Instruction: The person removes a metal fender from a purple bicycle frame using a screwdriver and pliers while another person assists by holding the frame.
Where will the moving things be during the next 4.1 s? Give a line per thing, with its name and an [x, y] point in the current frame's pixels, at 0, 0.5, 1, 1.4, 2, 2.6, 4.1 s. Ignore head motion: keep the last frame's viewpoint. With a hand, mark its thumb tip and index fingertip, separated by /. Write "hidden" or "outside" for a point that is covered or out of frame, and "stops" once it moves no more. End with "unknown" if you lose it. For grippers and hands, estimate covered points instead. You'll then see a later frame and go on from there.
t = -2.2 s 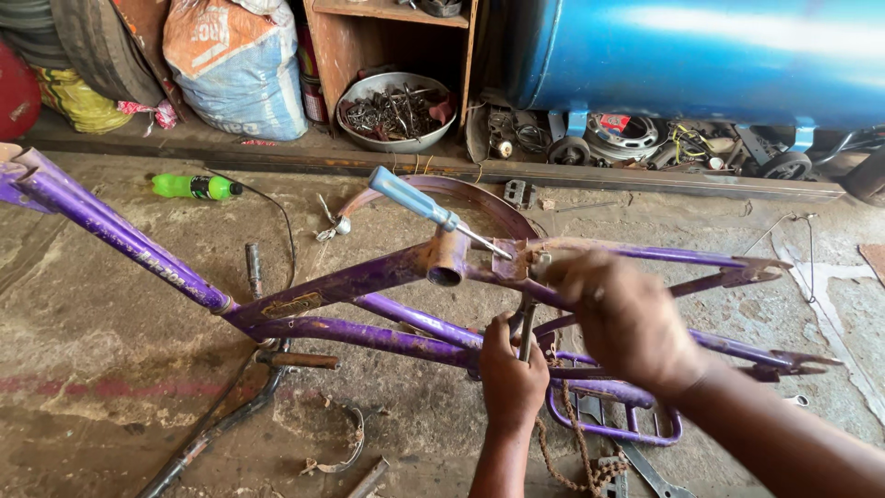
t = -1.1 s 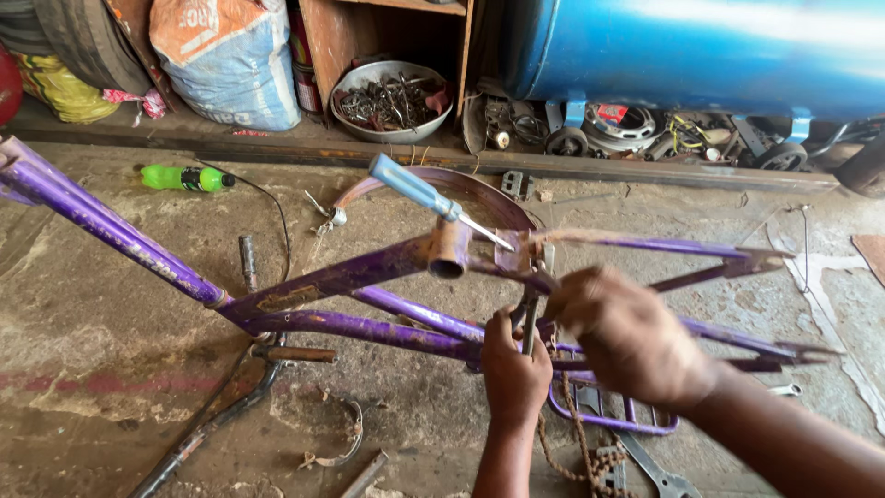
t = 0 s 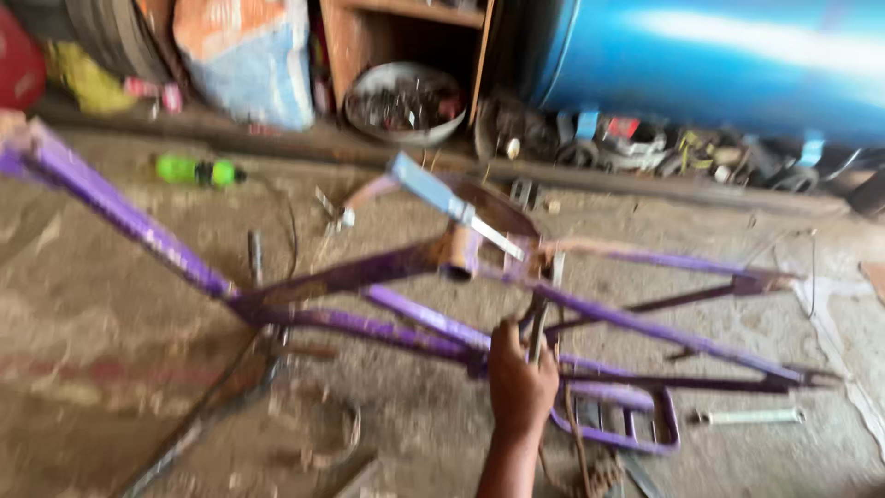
metal pliers: [535, 324] [523, 309] [530, 310] stops
small metal wrench: hidden hidden hidden [614, 240] [556, 205] [578, 284] [580, 294]
left hand: [542, 333]/[525, 311] [529, 318]/[514, 299] [532, 325]/[519, 305] stops
right hand: [474, 337]/[474, 308] [521, 344]/[519, 311] [557, 422]/[530, 376] [608, 194]/[600, 179] [541, 176]/[539, 153] [571, 277]/[572, 280] [572, 291]/[571, 302]

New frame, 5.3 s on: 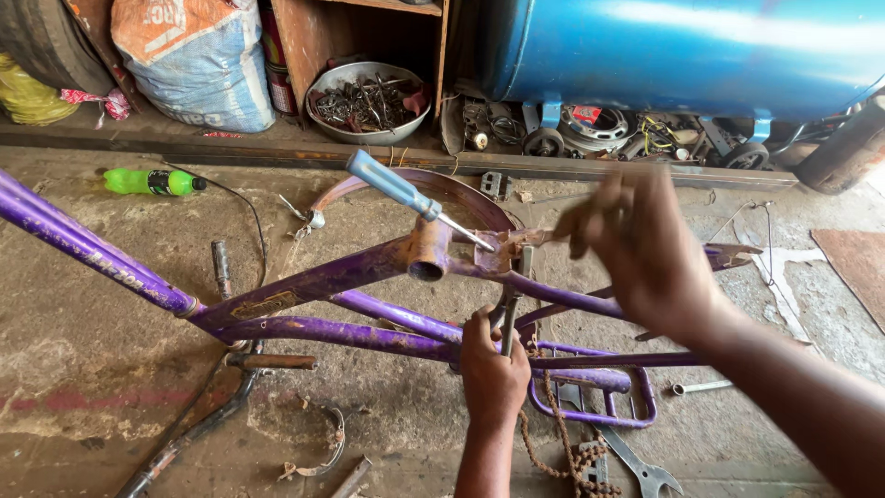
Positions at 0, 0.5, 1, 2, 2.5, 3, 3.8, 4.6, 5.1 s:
small metal wrench: [570, 228] [537, 205] [553, 253] [524, 200] [543, 276] [543, 204] [564, 274] [520, 214] [556, 247]
right hand: [596, 227]/[602, 212] [534, 178]/[534, 141] [539, 248]/[546, 230] [510, 197]/[514, 149] [551, 279]/[560, 281] [553, 176]/[545, 142] [554, 268]/[562, 260] [506, 189]/[513, 156] [546, 229]/[563, 220]

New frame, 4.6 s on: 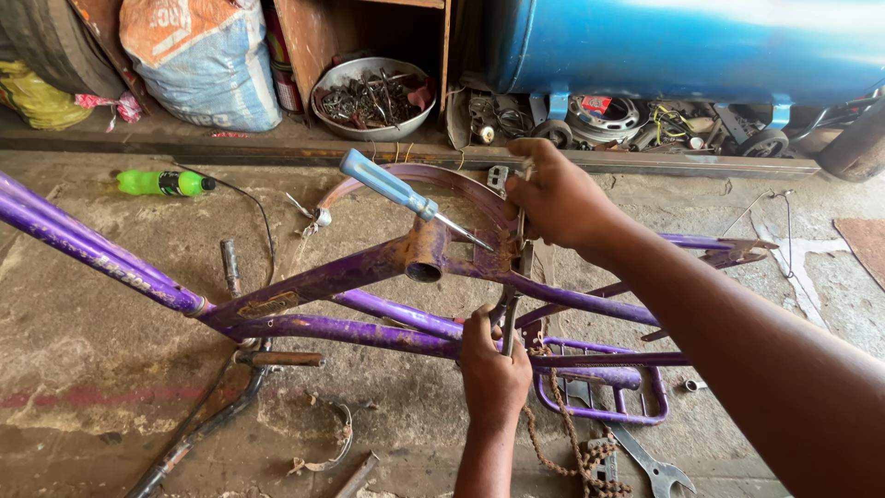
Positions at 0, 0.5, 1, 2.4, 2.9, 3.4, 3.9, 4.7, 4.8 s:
small metal wrench: [523, 212] [557, 245] [564, 213] [566, 282] [544, 201] [530, 206] [574, 245] [540, 210] [549, 225]
right hand: [508, 186]/[514, 152] [547, 226]/[564, 217] [584, 180]/[579, 151] [563, 275]/[567, 279] [548, 166]/[537, 132] [513, 227]/[522, 208] [553, 253]/[551, 244] [536, 184]/[542, 179] [551, 212]/[559, 208]

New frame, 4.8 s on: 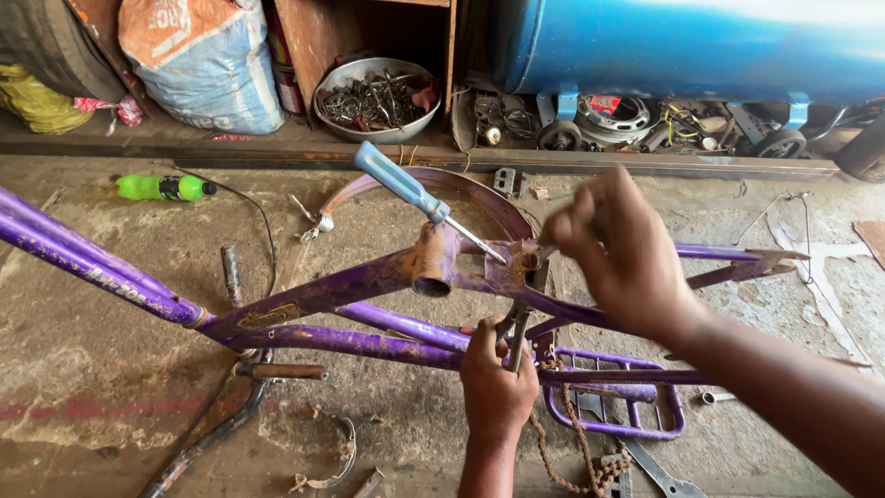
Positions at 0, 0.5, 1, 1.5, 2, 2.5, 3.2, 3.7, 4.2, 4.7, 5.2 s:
metal pliers: [517, 332] [511, 332] [512, 332] [512, 332] [508, 332] [503, 330] [465, 379] [389, 187] [463, 301] [468, 289] [460, 286]
small metal wrench: [564, 238] [559, 225] [539, 214] [545, 207] [553, 290] [568, 249] [572, 263] [561, 270] [563, 266] [571, 261] [578, 256]
left hand: [519, 338]/[505, 321] [520, 339]/[501, 322] [518, 339]/[500, 320] [517, 341]/[499, 322] [514, 341]/[497, 319] [512, 345]/[493, 331] [455, 433]/[454, 408] [396, 278]/[388, 232] [390, 370]/[436, 323] [374, 323]/[442, 295] [367, 286]/[407, 280]
right hand: [567, 224]/[575, 220] [580, 195]/[563, 155] [529, 187]/[531, 147] [519, 195]/[538, 172] [565, 302]/[566, 315] [583, 242]/[594, 241] [588, 244]/[598, 212] [569, 263]/[555, 235] [583, 265]/[566, 242] [580, 261]/[569, 252] [589, 248]/[581, 233]

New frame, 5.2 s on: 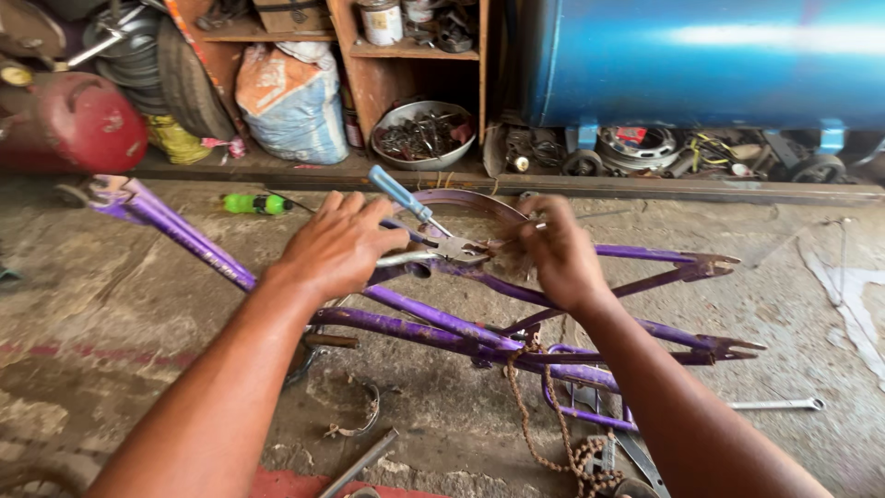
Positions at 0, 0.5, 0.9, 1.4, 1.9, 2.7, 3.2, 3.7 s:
metal pliers: [433, 250] [427, 263] [402, 171] [408, 106] [433, 202] [426, 248] [427, 250] [429, 259]
small metal wrench: [523, 232] [501, 248] [509, 250] [509, 251] [512, 250] [510, 252] [508, 253] [506, 244]
blue-handled screwdriver: [418, 209] [418, 209] [418, 209] [420, 187] [468, 332] [416, 440] stops
left hand: [365, 244]/[397, 246] [358, 242]/[391, 223] [409, 221]/[405, 221] [418, 168]/[425, 167] [407, 240]/[393, 225] [355, 256]/[376, 247] [355, 250]/[382, 248] [363, 251]/[393, 220]
right hand: [531, 226]/[524, 215] [516, 240]/[512, 242] [495, 259]/[500, 255] [498, 259]/[502, 255] [497, 259]/[500, 255] [498, 258]/[497, 253] [497, 258]/[499, 256] [531, 217]/[532, 234]

